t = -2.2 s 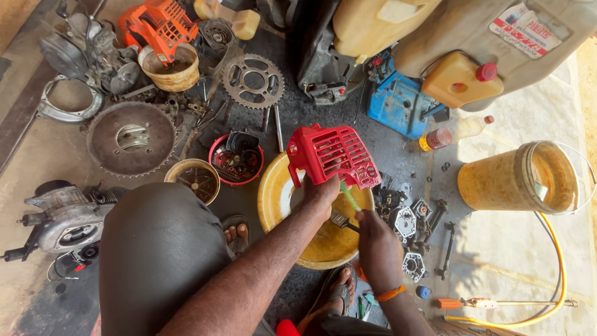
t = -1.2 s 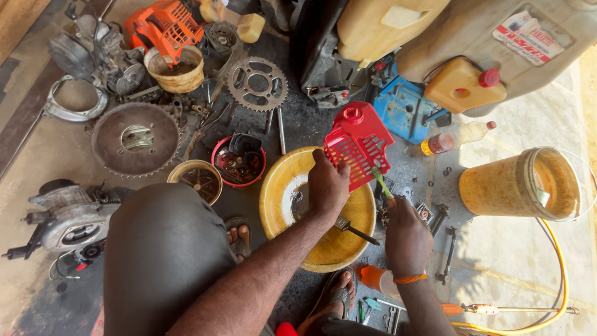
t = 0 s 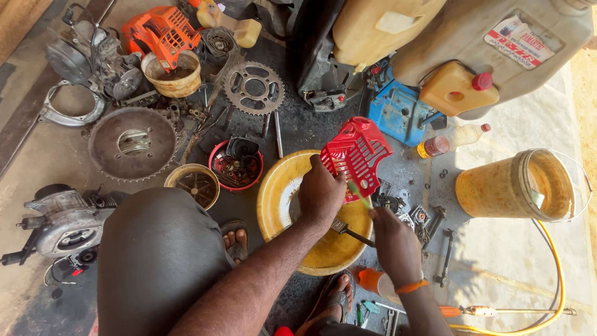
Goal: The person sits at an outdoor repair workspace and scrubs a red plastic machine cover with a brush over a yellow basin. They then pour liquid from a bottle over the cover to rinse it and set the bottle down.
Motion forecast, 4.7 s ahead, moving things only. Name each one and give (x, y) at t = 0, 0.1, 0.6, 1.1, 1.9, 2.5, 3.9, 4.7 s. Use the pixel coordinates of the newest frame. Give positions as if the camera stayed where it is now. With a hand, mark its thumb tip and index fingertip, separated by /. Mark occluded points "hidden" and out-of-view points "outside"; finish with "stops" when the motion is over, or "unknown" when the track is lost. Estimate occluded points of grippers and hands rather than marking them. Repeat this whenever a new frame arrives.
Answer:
red plastic machine cover: (357, 155) (357, 153) (368, 190) (364, 209) (360, 185) (339, 155) (355, 163) (366, 174)
green toothbrush: (361, 197) (360, 200) (410, 192) (392, 200) (376, 200) (325, 228) (366, 200) (364, 209)
left hand: (342, 173)/(323, 164) (342, 172)/(323, 166) (352, 193)/(330, 189) (346, 208)/(333, 192) (346, 169)/(357, 184) (340, 162)/(345, 162) (355, 173)/(349, 171) (358, 184)/(358, 183)
right hand: (373, 214)/(376, 215) (374, 215)/(373, 214) (417, 196)/(394, 204) (399, 204)/(387, 217) (347, 215)/(384, 200) (326, 229)/(326, 232) (374, 216)/(378, 214) (373, 221)/(372, 221)

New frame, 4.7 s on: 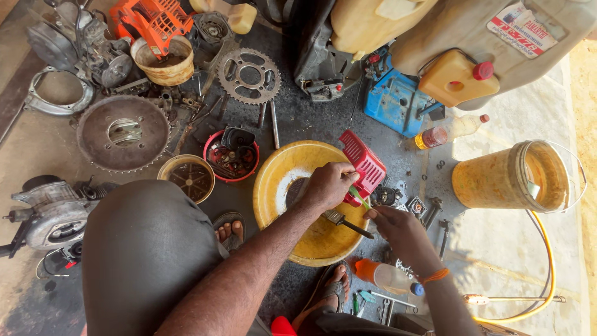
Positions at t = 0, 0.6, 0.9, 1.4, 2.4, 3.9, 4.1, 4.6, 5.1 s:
red plastic machine cover: (364, 165) (367, 163) (364, 160) (371, 173) (354, 153) (347, 157) (343, 166) (325, 160) (330, 155)
green toothbrush: (362, 201) (372, 195) (377, 198) (380, 191) (372, 195) (362, 193) (354, 197) (364, 192) (354, 192)
left hand: (356, 175)/(356, 175) (360, 169)/(360, 170) (357, 166)/(352, 173) (360, 171)/(359, 177) (339, 150)/(344, 156) (328, 152)/(340, 159) (333, 161)/(338, 166) (330, 161)/(335, 165) (333, 158)/(342, 160)
right hand: (371, 212)/(370, 213) (384, 210)/(388, 205) (389, 210)/(393, 208) (389, 205)/(388, 204) (383, 208)/(385, 206) (370, 208)/(373, 203) (363, 209)/(368, 201) (371, 204)/(374, 202) (364, 204)/(368, 203)

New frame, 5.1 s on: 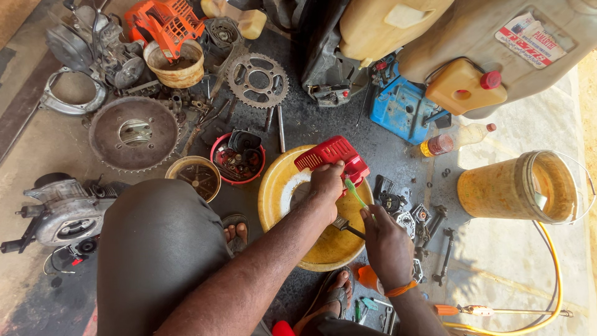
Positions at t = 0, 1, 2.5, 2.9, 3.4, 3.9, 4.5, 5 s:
red plastic machine cover: (336, 160) (348, 162) (342, 157) (343, 159) (343, 158) (340, 147) (335, 147) (347, 156)
green toothbrush: (359, 198) (355, 204) (337, 225) (326, 225) (325, 226) (377, 176) (353, 178) (379, 177)
left hand: (338, 163)/(347, 165) (328, 154)/(339, 156) (320, 146)/(329, 155) (319, 142)/(328, 152) (319, 140)/(329, 148) (316, 129)/(326, 140) (315, 131)/(325, 138) (328, 138)/(334, 151)
right hand: (368, 210)/(372, 209) (362, 216)/(363, 209) (347, 234)/(346, 229) (329, 232)/(333, 230) (329, 234)/(329, 230) (378, 192)/(363, 201) (357, 195)/(351, 205) (382, 193)/(377, 202)

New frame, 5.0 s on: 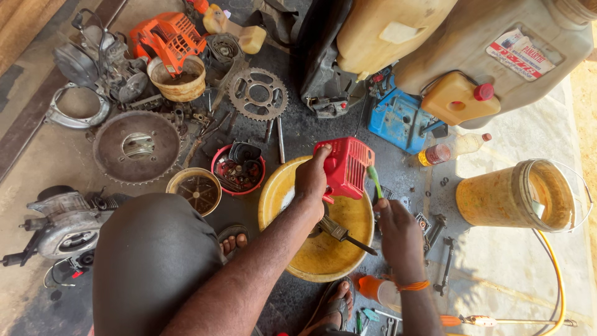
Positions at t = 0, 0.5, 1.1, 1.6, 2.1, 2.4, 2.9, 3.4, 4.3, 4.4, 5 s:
red plastic machine cover: (346, 167) (354, 182) (349, 200) (347, 204) (345, 199) (343, 198) (346, 199) (346, 201) (347, 200) stops
green toothbrush: (378, 187) (395, 204) (381, 215) (384, 211) (381, 213) (369, 218) (394, 212) (381, 218) (377, 226) (381, 223) (382, 222)
left hand: (327, 149)/(333, 162) (352, 149)/(350, 162) (342, 170)/(343, 183) (347, 174)/(346, 188) (348, 175)/(345, 190) (347, 176)/(340, 190) (348, 173)/(342, 187) (350, 177)/(345, 192) (348, 175)/(342, 190) (351, 175)/(347, 190) (353, 175)/(349, 193)
right hand: (381, 202)/(376, 211) (405, 223)/(396, 231) (391, 233)/(384, 238) (394, 227)/(401, 215) (394, 226)/(396, 219) (382, 233)/(377, 237) (403, 227)/(407, 224) (392, 233)/(398, 224) (391, 241)/(391, 233) (394, 237)/(397, 228) (394, 240)/(399, 233)

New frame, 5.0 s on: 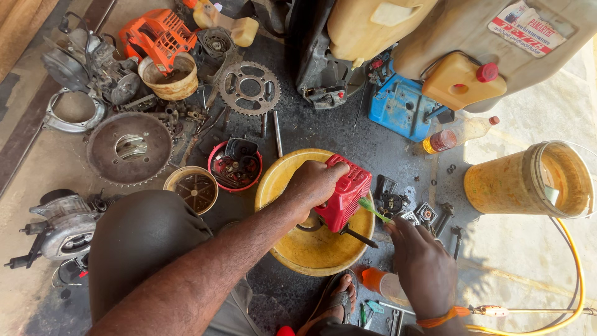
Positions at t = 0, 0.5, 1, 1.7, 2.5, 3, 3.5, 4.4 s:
green toothbrush: (378, 215) (378, 217) (374, 217) (379, 219) (363, 221) (357, 222) (360, 219) (325, 221)
left hand: (346, 168)/(344, 186) (343, 161)/(342, 179) (345, 164)/(345, 180) (341, 155)/(340, 172) (351, 167)/(345, 181) (343, 166)/(340, 182) (340, 164)/(337, 182) (335, 147)/(339, 159)
right hand: (390, 233)/(396, 226) (389, 237)/(390, 230) (385, 234)/(387, 228) (390, 234)/(394, 229) (374, 234)/(365, 245) (367, 237)/(359, 249) (369, 234)/(358, 244) (332, 232)/(334, 232)

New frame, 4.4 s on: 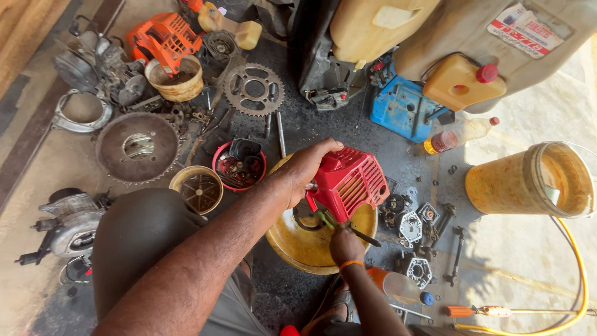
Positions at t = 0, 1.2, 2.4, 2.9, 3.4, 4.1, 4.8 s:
red plastic machine cover: (349, 182) (341, 175) (354, 154) (324, 141) (334, 140) (363, 154) (362, 152)
green toothbrush: (327, 221) (341, 226) (387, 193) (332, 217) (336, 198) (408, 192) (372, 201)
left hand: (339, 145)/(342, 158) (335, 144)/(341, 157) (340, 157)/(349, 172) (338, 145)/(343, 146) (344, 152)/(350, 151) (360, 171)/(369, 171) (353, 172)/(361, 171)
right hand: (335, 232)/(336, 232) (340, 214)/(332, 218) (386, 182)/(381, 183) (328, 216)/(331, 216) (333, 207)/(330, 208) (420, 209)/(417, 207) (386, 217)/(390, 211)

